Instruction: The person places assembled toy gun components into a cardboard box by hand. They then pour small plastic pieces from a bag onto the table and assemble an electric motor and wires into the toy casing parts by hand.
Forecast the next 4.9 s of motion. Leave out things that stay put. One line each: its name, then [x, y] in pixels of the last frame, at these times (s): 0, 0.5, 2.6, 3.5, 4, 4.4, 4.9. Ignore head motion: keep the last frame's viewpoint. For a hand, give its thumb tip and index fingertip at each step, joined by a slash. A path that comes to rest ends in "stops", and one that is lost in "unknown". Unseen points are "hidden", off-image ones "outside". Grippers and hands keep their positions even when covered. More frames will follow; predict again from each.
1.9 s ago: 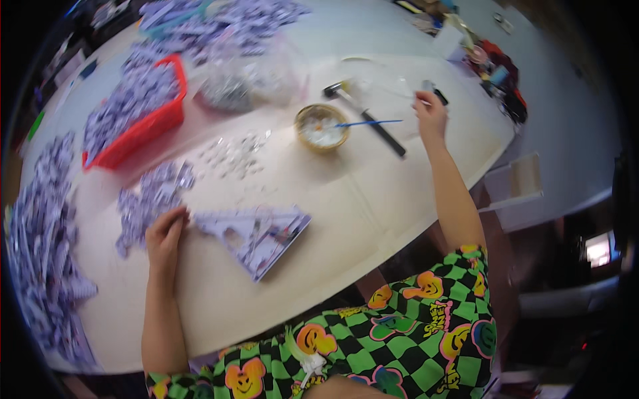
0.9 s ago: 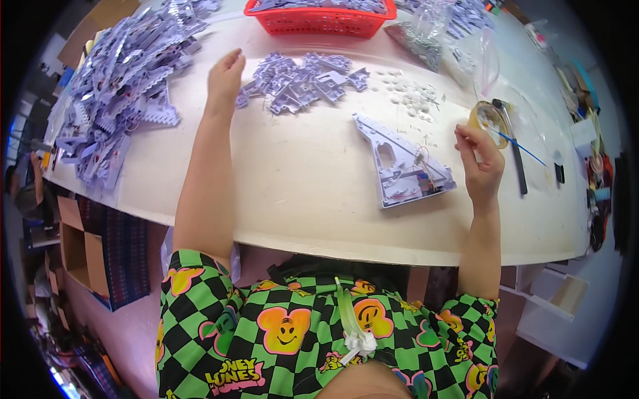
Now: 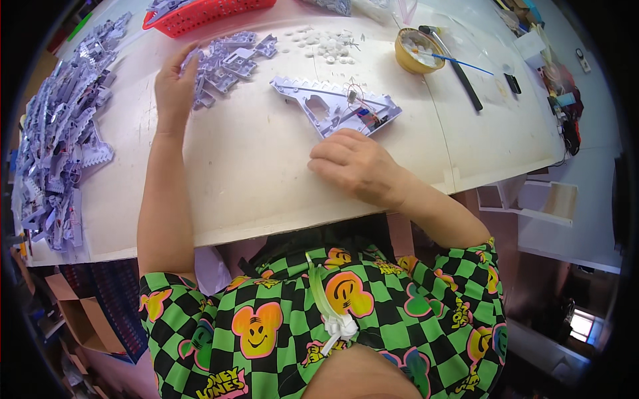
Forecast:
lavender toothed toy gun casing half: [339, 110] [339, 110] [326, 133] [324, 117] [334, 119] stops
small electric motor with attached wires: [367, 118] [367, 118] [318, 125] [312, 100] [317, 104] stops
left hand: [196, 58]/[196, 45] [300, 122]/[305, 102] unknown
right hand: [330, 175]/[318, 167] [373, 73]/[373, 73] [334, 119]/[325, 109] [325, 97]/[310, 91] [327, 82]/[332, 80] [331, 76]/[330, 70] [329, 90]/[315, 74]

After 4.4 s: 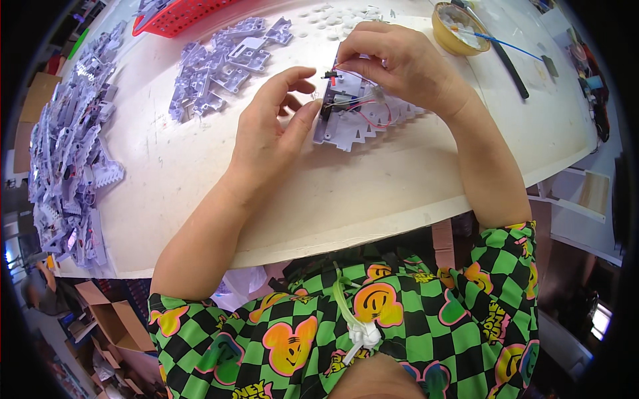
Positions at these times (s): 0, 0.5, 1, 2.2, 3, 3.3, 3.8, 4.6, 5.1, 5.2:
lavender toothed toy gun casing half: [359, 113] [359, 113] [370, 108] [372, 96] [358, 113] stops
small electric motor with attached wires: [342, 102] [344, 101] [345, 98] [336, 99] [276, 131] [282, 110] [286, 102] [282, 98] [288, 100] [289, 103]
left hand: [318, 111]/[313, 81] [307, 100]/[316, 70] [329, 108]/[333, 90] [334, 112]/[329, 97] [281, 71]/[303, 88] [278, 118]/[288, 81] [290, 118]/[280, 70] [284, 117]/[277, 80] [274, 101]/[281, 78] [269, 95]/[281, 76]
right hand: [351, 63]/[349, 56] [350, 80]/[332, 62] [342, 43]/[320, 36] [336, 21]/[329, 31] [351, 9]/[347, 22] [367, 28]/[376, 42] [315, 77]/[314, 63] [333, 79]/[333, 77] [314, 94]/[321, 87] [313, 92]/[319, 88]

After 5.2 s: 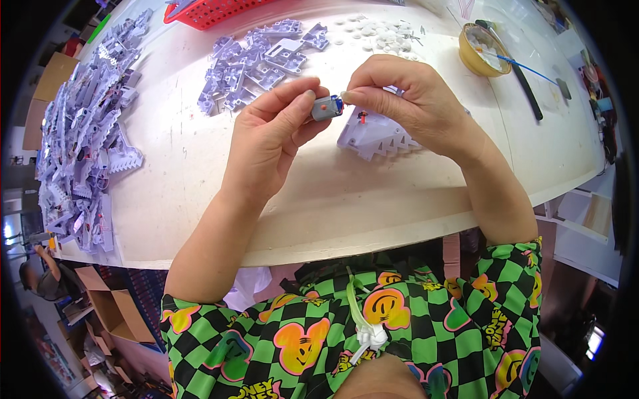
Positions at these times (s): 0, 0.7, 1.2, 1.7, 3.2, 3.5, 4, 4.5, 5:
small electric motor with attached wires: [326, 108] [335, 120] [334, 108] [291, 114] [328, 109] [327, 105] [327, 103] [333, 118] [316, 149]
left hand: [308, 98]/[318, 81] [326, 120]/[338, 96] [326, 113]/[331, 91] [285, 112]/[291, 92] [314, 104]/[333, 93] [312, 98]/[331, 90] [312, 96]/[327, 86] [325, 115]/[315, 83] [244, 74]/[233, 51]
right hand: [351, 100]/[355, 97] [351, 95]/[351, 90] [353, 113]/[355, 98] [324, 121]/[325, 109] [354, 92]/[348, 95] [363, 93]/[349, 88] [369, 82]/[350, 75] [348, 123]/[342, 106] [334, 149]/[332, 137]

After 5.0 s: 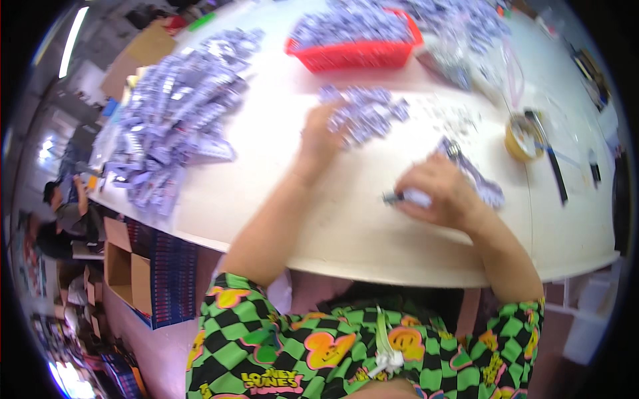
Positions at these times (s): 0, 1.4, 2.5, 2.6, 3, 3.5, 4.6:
small electric motor with attached wires: [392, 199] [428, 121] [417, 163] [416, 166] [412, 171] stops
small lavender plastic motor bracket: hidden [371, 117] [392, 169] [393, 172] [396, 177] stops
left hand: [347, 124]/[344, 102] [380, 120]/[378, 97] [392, 184]/[393, 153] [394, 187]/[395, 159] [394, 189]/[397, 163] [397, 191]/[400, 165] [396, 187]/[407, 167]
right hand: [404, 202]/[406, 192] [430, 130]/[432, 124] [421, 169]/[426, 160] [423, 172]/[427, 162] [420, 177]/[422, 165] [419, 177]/[417, 164] [430, 177]/[431, 171]

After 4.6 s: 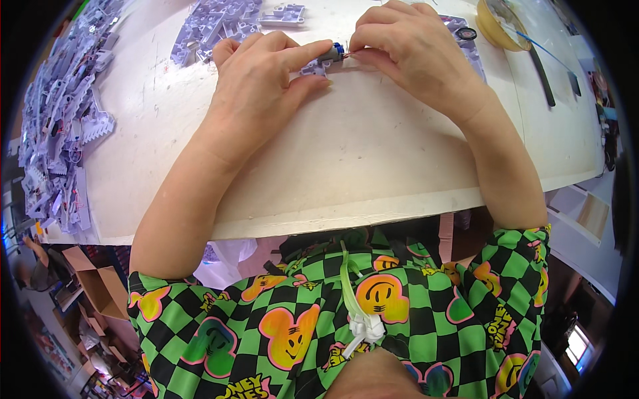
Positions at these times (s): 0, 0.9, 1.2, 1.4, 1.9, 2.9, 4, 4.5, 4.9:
lavender toothed toy gun casing half: [465, 47] [465, 47] [465, 47] [465, 47] [386, 46] [450, 96] [452, 106] [452, 111] [461, 110]
small lavender plastic motor bracket: [315, 68] [314, 64] [313, 61] [313, 62] [313, 62] [312, 63] [320, 54] stops
left hand: [315, 81]/[326, 50] [316, 79]/[323, 46] [316, 77]/[321, 44] [316, 77]/[321, 44] [315, 77]/[320, 44] [314, 77]/[320, 47] [311, 63]/[315, 38] [308, 54]/[313, 35] [317, 60]/[318, 41]
right hand: [364, 58]/[365, 48] [376, 48]/[386, 48] [376, 55]/[386, 52] [371, 51]/[382, 52] [386, 30]/[381, 34] [380, 47]/[386, 47] [378, 40]/[378, 39] [381, 43]/[383, 44] [387, 54]/[389, 52]

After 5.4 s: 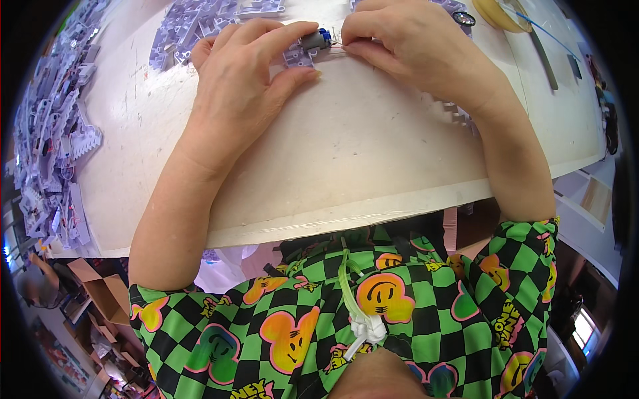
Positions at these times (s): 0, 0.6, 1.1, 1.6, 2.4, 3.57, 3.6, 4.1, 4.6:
lavender toothed toy gun casing half: [454, 22] [468, 38] stops
small electric motor with attached wires: [316, 40] [328, 44] [338, 48] [338, 48] [338, 48] [338, 48] [338, 48] [350, 54] [350, 57]
small lavender plastic motor bracket: [299, 56] [307, 56] [315, 56] [315, 56] [315, 56] [315, 56] [315, 56] [332, 59] [330, 59]
tiny metal pin: hidden hidden hidden hidden outside [304, 8] [308, 10] [331, 44] [327, 45]
left hand: [304, 70]/[309, 30] [306, 81]/[320, 57] outside outside outside [295, 24]/[292, 16] [301, 32]/[296, 16] [331, 77]/[319, 39] [334, 77]/[321, 37]
right hand: [360, 47]/[371, 43] [334, 95]/[331, 96] [297, 147]/[295, 143] [283, 102]/[264, 94] [272, 93]/[261, 89] [316, 8]/[313, 14] [321, 10]/[318, 14] [352, 49]/[349, 37] [343, 48]/[341, 41]

